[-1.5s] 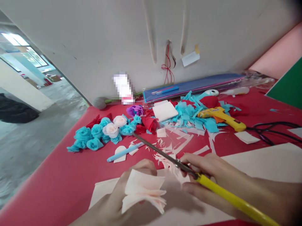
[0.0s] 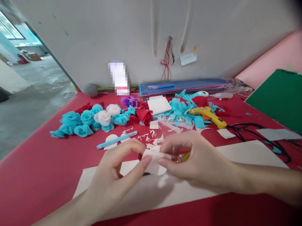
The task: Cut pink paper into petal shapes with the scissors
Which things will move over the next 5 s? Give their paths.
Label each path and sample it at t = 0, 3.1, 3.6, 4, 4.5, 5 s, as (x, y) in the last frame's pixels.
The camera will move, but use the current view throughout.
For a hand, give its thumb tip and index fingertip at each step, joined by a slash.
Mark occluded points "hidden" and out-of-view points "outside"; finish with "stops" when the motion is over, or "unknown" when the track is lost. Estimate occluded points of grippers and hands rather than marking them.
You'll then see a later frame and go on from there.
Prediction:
folded stack of pale pink paper: (155, 161) (159, 169) (159, 168) (158, 167) (158, 159) (160, 162)
left hand: (148, 155)/(149, 160) (142, 178)/(156, 176) unknown
right hand: (160, 162)/(162, 165) (160, 180)/(175, 187) (162, 181)/(171, 192) (161, 180)/(165, 192) (154, 171)/(161, 194) (159, 175)/(160, 193)

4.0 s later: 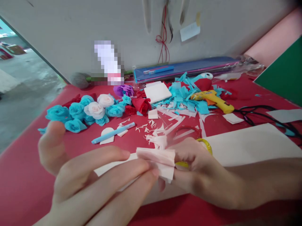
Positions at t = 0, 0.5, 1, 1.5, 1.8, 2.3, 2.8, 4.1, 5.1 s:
folded stack of pale pink paper: (158, 161) (157, 154) (160, 156) (156, 153) (154, 154) (153, 148) (151, 160) (145, 156) (134, 139)
right hand: (161, 177)/(167, 189) (153, 168)/(162, 193) (159, 172)/(162, 192) (156, 167)/(154, 188) (152, 167)/(152, 186) (148, 164)/(147, 181) (167, 175)/(164, 187) (157, 168)/(149, 179) (179, 153)/(162, 146)

